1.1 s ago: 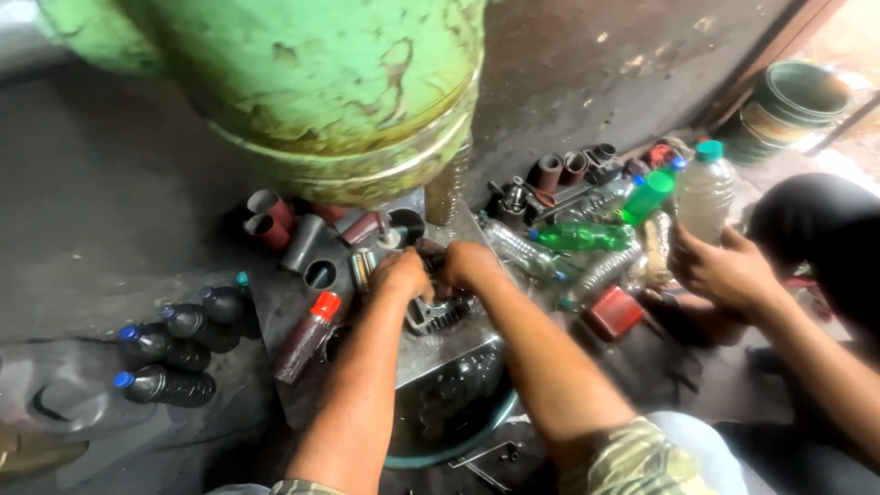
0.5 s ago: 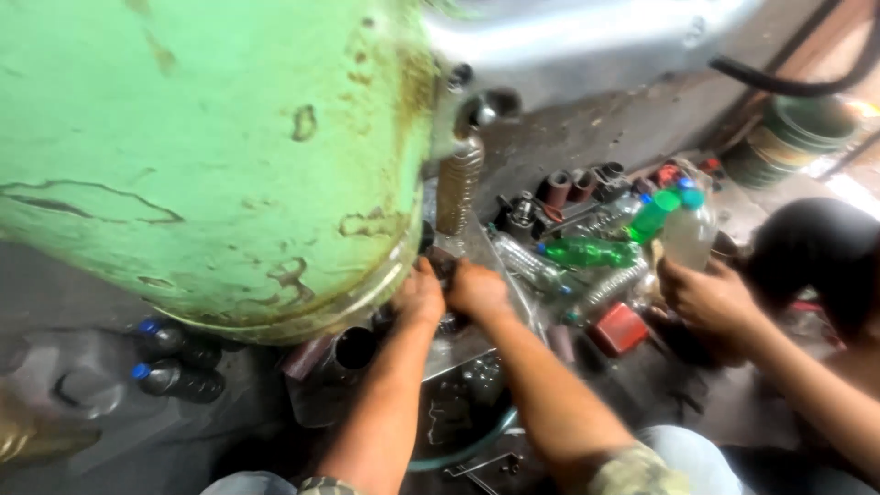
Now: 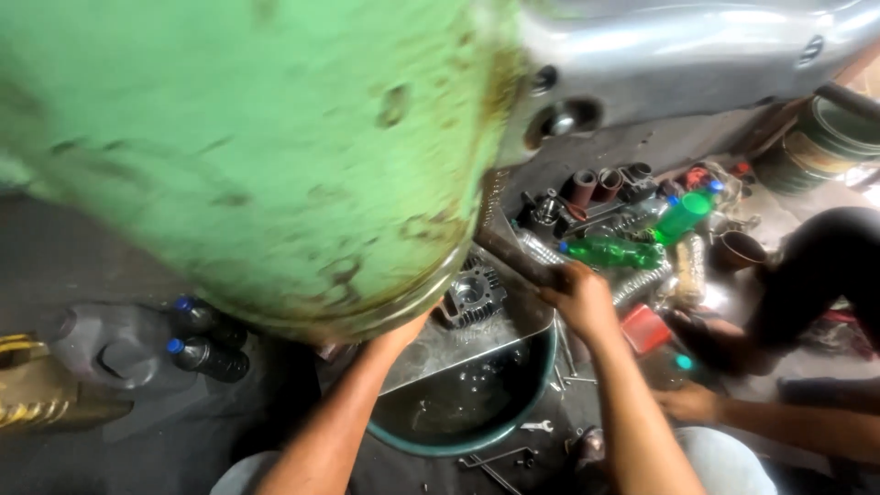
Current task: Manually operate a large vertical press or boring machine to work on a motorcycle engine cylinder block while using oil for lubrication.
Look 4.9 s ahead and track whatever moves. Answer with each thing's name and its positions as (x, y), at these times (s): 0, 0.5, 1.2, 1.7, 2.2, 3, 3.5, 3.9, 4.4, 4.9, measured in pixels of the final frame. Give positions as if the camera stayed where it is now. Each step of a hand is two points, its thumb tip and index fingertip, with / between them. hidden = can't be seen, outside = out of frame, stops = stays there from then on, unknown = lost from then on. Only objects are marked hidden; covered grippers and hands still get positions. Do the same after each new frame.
dark metal bar: (516, 257) (447, 264) hidden hidden hidden (508, 294) stops
silver cylindrical honing head: (389, 283) (389, 283) (389, 283) hidden hidden (376, 318) (460, 278) (462, 305) hidden hidden
left hand: (441, 297)/(427, 267) (459, 307)/(447, 267) (484, 296)/(464, 271) (476, 257)/(468, 234) (364, 321)/(373, 298) (364, 330)/(364, 294) (478, 298)/(467, 274) (461, 318)/(463, 282) (443, 301)/(428, 262) (444, 306)/(433, 279)
right hand: (540, 293)/(548, 271) (460, 288)/(462, 263) (452, 231)/(455, 210) (498, 279)/(504, 220) (526, 312)/(533, 262) (497, 284)/(533, 240) (539, 279)/(574, 235) (512, 264)/(537, 227) (442, 276)/(443, 269) (430, 281)/(432, 267)

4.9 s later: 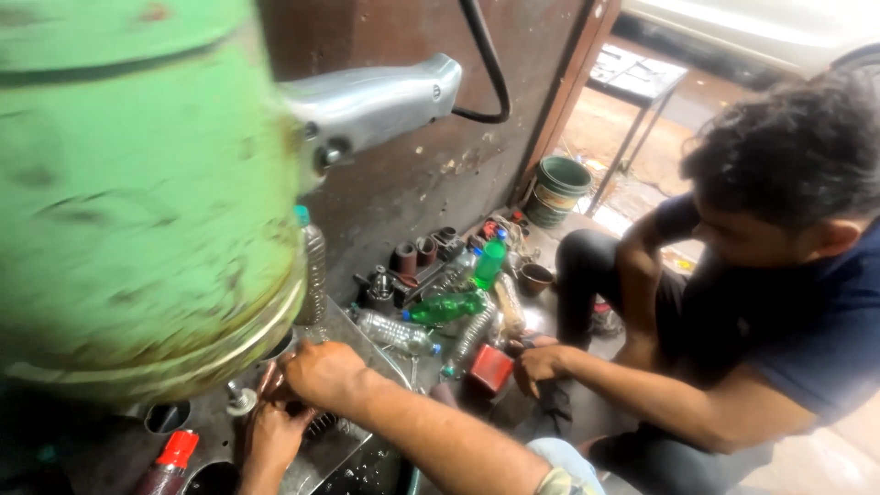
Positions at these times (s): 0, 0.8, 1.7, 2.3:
green boring machine with metal handles: (137, 193) (137, 193) (39, 214) (214, 199)
left hand: (322, 405)/(305, 380) (352, 402)/(317, 358) (228, 325)/(177, 300) (288, 307)/(254, 275)
right hand: (296, 385)/(297, 369) (320, 386)/(331, 363) (207, 275)/(196, 162) (352, 263)/(389, 191)

